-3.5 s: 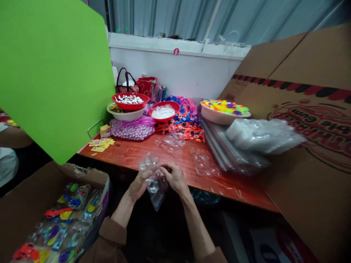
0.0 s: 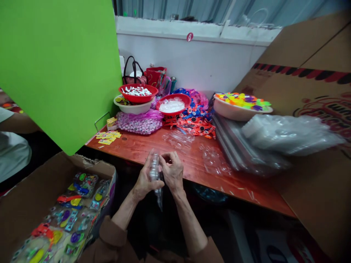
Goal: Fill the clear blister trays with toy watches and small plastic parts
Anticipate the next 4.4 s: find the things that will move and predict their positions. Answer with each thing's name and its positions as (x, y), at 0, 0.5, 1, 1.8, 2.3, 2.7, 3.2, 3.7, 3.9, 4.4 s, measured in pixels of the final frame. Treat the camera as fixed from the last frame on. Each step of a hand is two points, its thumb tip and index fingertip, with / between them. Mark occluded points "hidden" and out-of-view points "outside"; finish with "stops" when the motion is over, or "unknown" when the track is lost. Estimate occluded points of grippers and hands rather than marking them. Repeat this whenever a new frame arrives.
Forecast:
stack of clear blister trays: (156, 178) (141, 176) (140, 178) (137, 181) (153, 175) (153, 175) (126, 180) (139, 175) (146, 173) (147, 175)
clear blister tray: hidden (154, 161) (162, 154) (156, 146) stops
clear blister tray: hidden hidden hidden hidden hidden hidden (184, 151) (174, 143) (176, 144) (176, 144)
clear blister tray: (179, 140) (179, 140) (179, 140) (191, 127) (193, 138) stops
left hand: (164, 183)/(153, 149) (137, 166)/(137, 153) unknown
right hand: (161, 156)/(161, 159) (157, 151)/(157, 155) (168, 135)/(166, 134) (195, 138)/(193, 140) (167, 159)/(163, 159) (156, 162)/(154, 164) (183, 145)/(184, 150) (174, 143)/(173, 144) (153, 163)/(150, 165) (151, 165)/(149, 165)

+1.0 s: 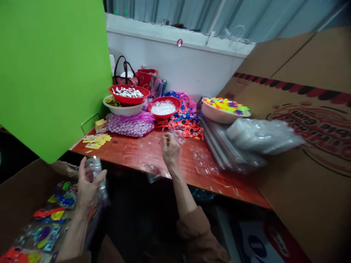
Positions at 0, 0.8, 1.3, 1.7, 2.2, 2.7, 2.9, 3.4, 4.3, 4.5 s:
stack of clear blister trays: (133, 185) (128, 190) (143, 183) (144, 181) (118, 186) (134, 181) (140, 178) (143, 178) (134, 183) (84, 185)
clear blister tray: (155, 157) (148, 149) stops
clear blister tray: hidden hidden hidden hidden (176, 154) (166, 146) stops
clear blister tray: hidden hidden hidden hidden hidden hidden hidden hidden (144, 188) (173, 149)
clear blister tray: (177, 140) (182, 130) (185, 141) stops
right hand: (161, 138)/(159, 137) (186, 141)/(185, 142) (160, 163)/(156, 163) (150, 167)/(148, 169) (176, 149)/(177, 154) (167, 147)/(166, 147) (146, 168)/(144, 170) (145, 170)/(143, 170) (141, 171)/(141, 176) (179, 149)/(181, 153)

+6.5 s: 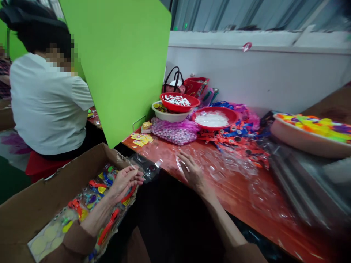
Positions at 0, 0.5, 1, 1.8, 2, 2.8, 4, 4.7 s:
stack of clear blister trays: (145, 161) (151, 150) (153, 147) stops
clear blister tray: (184, 162) (182, 158) (168, 153) (173, 156) stops
clear blister tray: (213, 164) (213, 164) (213, 164) (207, 169) (211, 172) (206, 173) (204, 173) (205, 176)
clear blister tray: (219, 165) (219, 165) (219, 165) (215, 173) (217, 176) (214, 178) (214, 183) (209, 179)
clear blister tray: (269, 199) (269, 199) (269, 199) (269, 199) (269, 199) (266, 195) (268, 194) (280, 211)
left hand: (140, 169)/(139, 168) (149, 154)/(146, 157) (161, 160)/(158, 164) (210, 180)/(199, 166) unknown
right hand: (183, 164)/(177, 157) (188, 171)/(186, 169) (169, 167)/(169, 165) (207, 191)/(199, 184) (212, 192)/(204, 187) (264, 175)/(260, 173) (246, 163)/(239, 161) (259, 209)/(261, 204)

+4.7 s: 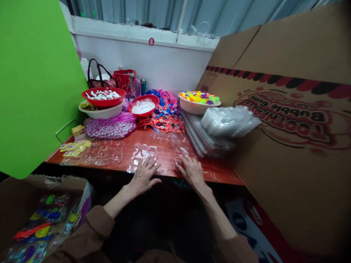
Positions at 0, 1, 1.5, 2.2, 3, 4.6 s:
clear blister tray: (149, 159) (164, 160) (168, 160) stops
clear blister tray: (185, 159) (187, 163) (190, 162) (215, 183) (233, 179) (221, 156)
clear blister tray: (166, 137) (166, 137) (166, 137) (166, 137) (166, 137) (169, 126)
left hand: (160, 180)/(161, 165) (166, 184)/(168, 170) (176, 166)/(170, 151) (197, 172)/(195, 165) (207, 181)/(194, 169) (156, 138)/(154, 138)
right hand: (177, 163)/(178, 159) (180, 146)/(178, 144) (185, 160)/(181, 158) (219, 191)/(211, 191) (231, 189)/(224, 191) (179, 133)/(179, 129)

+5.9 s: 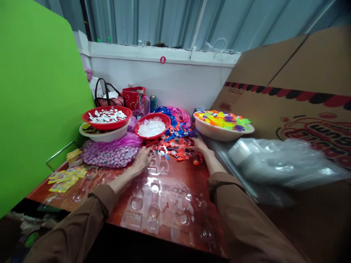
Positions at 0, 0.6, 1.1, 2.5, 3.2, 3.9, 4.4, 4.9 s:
clear blister tray: (159, 161) (154, 163) (154, 163) (161, 163) (191, 200) stops
orange toy watch: hidden hidden hidden hidden hidden hidden (189, 133) (217, 139)
blue toy watch: hidden hidden hidden hidden hidden hidden (181, 136) (204, 146)
left hand: (154, 156)/(154, 150) (171, 173)/(168, 167) (169, 190)/(165, 173) (166, 181)/(164, 177) (167, 182)/(164, 180) (166, 182)/(164, 179) (167, 177)/(167, 175) (174, 162)/(180, 169)

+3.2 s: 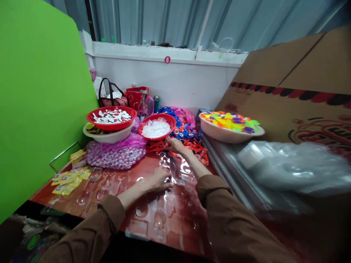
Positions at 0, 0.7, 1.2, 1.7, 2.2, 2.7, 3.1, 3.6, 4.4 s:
orange toy watch: hidden hidden (195, 136) (232, 143) outside outside outside outside outside
blue toy watch: hidden hidden (187, 138) (217, 150) outside outside outside outside outside
left hand: (173, 187)/(170, 184) (172, 186)/(170, 183) (173, 181)/(174, 179) (185, 167)/(191, 174) outside/(183, 229) outside outside outside outside
right hand: (166, 149)/(164, 145) (172, 145)/(167, 144) (193, 139)/(189, 137) (217, 146)/(211, 142) outside outside outside outside outside

